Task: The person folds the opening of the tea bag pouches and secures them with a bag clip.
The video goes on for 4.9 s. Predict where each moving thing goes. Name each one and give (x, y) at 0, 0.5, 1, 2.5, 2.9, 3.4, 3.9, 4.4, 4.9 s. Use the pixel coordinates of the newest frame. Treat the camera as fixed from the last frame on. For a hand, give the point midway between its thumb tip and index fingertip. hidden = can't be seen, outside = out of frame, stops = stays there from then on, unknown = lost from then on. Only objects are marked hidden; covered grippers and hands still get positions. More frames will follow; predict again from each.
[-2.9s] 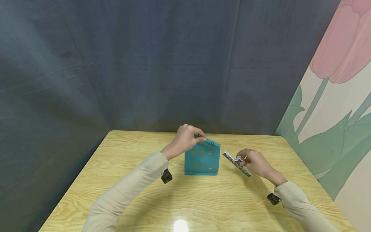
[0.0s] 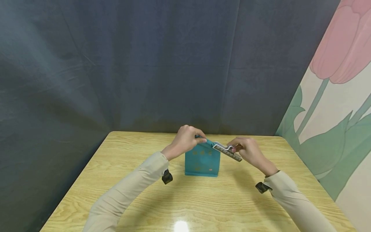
silver metal bag clip: (227, 151) (226, 151) (224, 149) (222, 146) (222, 145) (221, 145) (219, 145) stops
left hand: (211, 140) (212, 140) (212, 140) (212, 139) (213, 139) (208, 138) (206, 138) (202, 138) (203, 139)
right hand: (239, 146) (236, 145) (231, 144) (229, 142) (229, 141) (229, 141) (227, 140) stops

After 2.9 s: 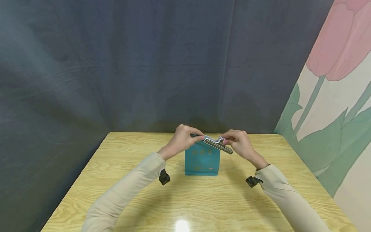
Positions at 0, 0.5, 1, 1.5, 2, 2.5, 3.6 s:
silver metal bag clip: (219, 144) (218, 144) (216, 143) (216, 143) (214, 142) (211, 140) (209, 140)
left hand: (209, 138) (204, 137) (203, 138) (199, 138) stops
right hand: (225, 140) (226, 140) (224, 139) (223, 138) (222, 137) (219, 135) (217, 136)

